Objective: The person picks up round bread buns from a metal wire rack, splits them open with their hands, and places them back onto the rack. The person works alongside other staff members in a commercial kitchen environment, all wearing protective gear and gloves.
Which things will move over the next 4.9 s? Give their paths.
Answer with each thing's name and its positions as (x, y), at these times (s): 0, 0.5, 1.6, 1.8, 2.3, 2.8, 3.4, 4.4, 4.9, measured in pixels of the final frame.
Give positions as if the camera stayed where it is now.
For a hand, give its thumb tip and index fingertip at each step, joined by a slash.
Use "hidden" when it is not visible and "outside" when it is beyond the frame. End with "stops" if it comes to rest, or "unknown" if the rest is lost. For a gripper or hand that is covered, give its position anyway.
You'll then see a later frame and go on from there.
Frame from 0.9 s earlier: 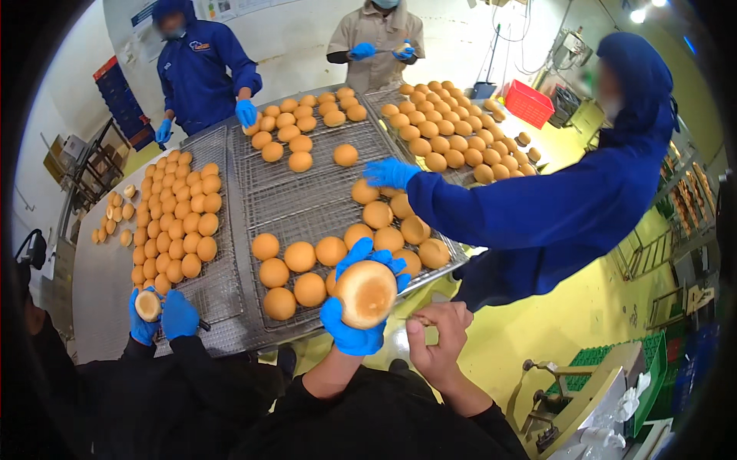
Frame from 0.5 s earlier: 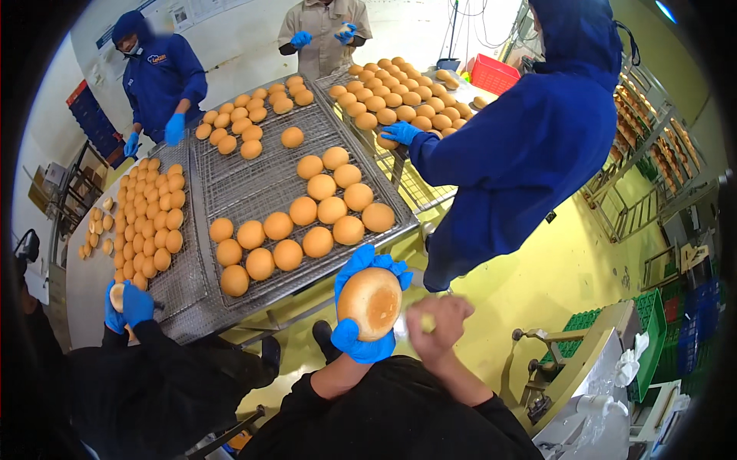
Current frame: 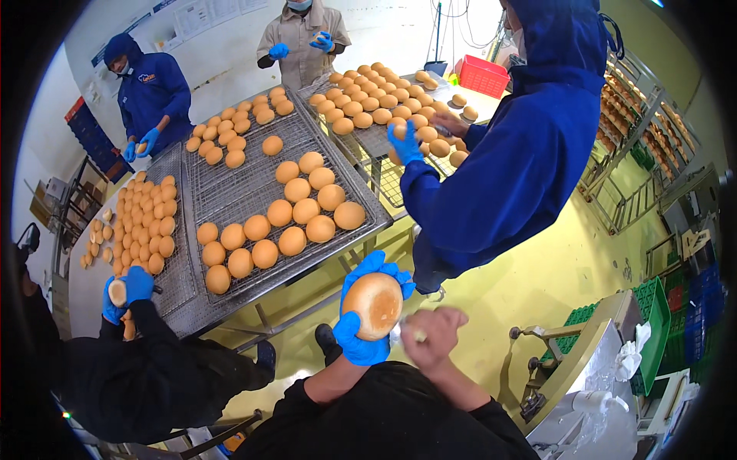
round golden bread bun: (372, 306) (374, 295) (291, 375) (274, 400) (272, 413) (309, 389) (347, 310) (349, 301) (361, 300)
small knife with pale handle: (415, 332) (400, 323) (313, 365) (297, 388) hidden hidden (413, 322) (418, 311) (421, 306)
left hand: (350, 313)/(376, 256) (358, 295)/(381, 253) (292, 375)/(282, 358) (278, 398)/(264, 378) (275, 419)/(270, 390) (314, 401)/(313, 362) (304, 296)/(345, 256) (325, 302)/(346, 261) (324, 284)/(372, 261)
right hand: (408, 313)/(416, 313) (393, 311)/(401, 307) (306, 364)/(317, 366) (287, 383)/(299, 386) (295, 404)/(302, 406) (331, 381)/(339, 387) (400, 324)/(411, 322) (378, 323)/(389, 322) (404, 306)/(415, 304)

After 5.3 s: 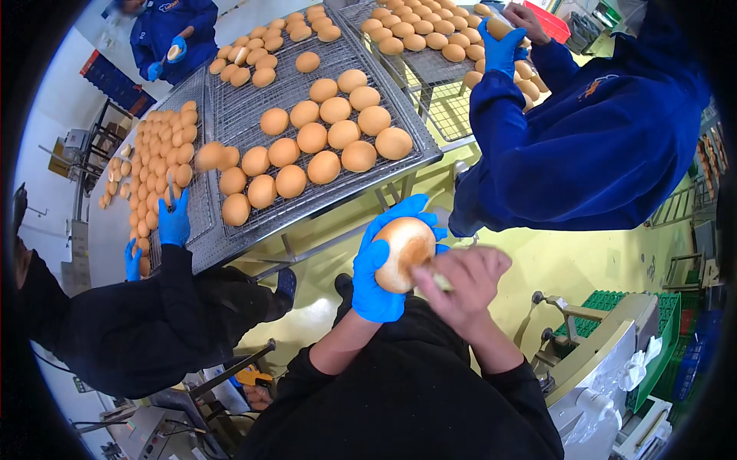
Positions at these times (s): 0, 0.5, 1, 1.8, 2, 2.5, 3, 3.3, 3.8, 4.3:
round golden bread bun: (403, 254) (403, 264) (396, 264) (384, 257) (382, 248) (383, 247) (397, 246) (402, 247) (400, 235) (344, 190)
small knife with pale handle: (435, 276) (430, 282) (425, 264) (447, 241) (453, 248) (427, 274) (435, 265) (451, 253) (434, 251) hidden
left hand: (378, 244)/(414, 206) (379, 259)/(410, 211) (379, 267)/(402, 213) (346, 243)/(393, 203) (335, 228)/(393, 195) (355, 237)/(395, 193) (372, 234)/(408, 197) (377, 234)/(409, 197) (389, 221)/(419, 200) (352, 193)/(356, 178)
right hand: (413, 276)/(431, 267) (412, 271)/(431, 260) (406, 271)/(423, 268) (431, 238)/(444, 239) (434, 247)/(449, 247) (419, 259)/(433, 259) (416, 258)/(433, 257) (421, 256)/(439, 255) (413, 247)/(426, 245) (450, 230)/(452, 241)

